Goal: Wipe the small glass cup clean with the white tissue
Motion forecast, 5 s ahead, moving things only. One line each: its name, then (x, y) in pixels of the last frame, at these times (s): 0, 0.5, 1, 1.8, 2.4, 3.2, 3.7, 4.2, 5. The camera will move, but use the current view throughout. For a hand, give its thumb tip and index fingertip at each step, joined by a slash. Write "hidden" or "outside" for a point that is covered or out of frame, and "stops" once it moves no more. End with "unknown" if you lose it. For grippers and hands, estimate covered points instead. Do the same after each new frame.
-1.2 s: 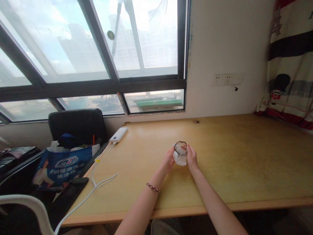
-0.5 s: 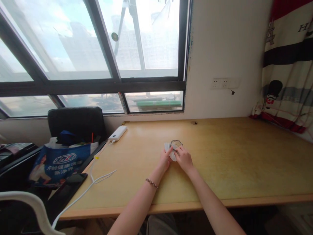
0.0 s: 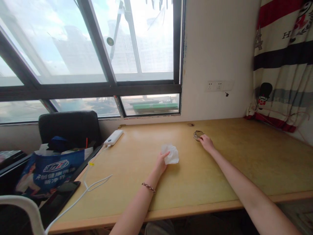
small glass cup: (199, 136) (210, 134) stops
white tissue: (171, 154) (172, 154) (172, 154) (173, 154) (174, 153) (173, 152) (175, 153) (176, 155) (176, 158)
left hand: (170, 152)/(170, 148) (170, 152)/(171, 148) (167, 149)/(170, 148) (168, 150)/(172, 149) (169, 151)/(172, 151) (170, 153)/(170, 148) (170, 154)/(171, 150) (168, 156)/(168, 155) (173, 156)/(172, 151)
right hand: (199, 139)/(200, 140) (211, 137)/(211, 137) (209, 136)/(210, 134) (180, 152)/(180, 149) (182, 151)/(186, 144) (179, 152)/(176, 152) (181, 152)/(180, 152) (184, 154)/(183, 153) (182, 153)/(183, 155)

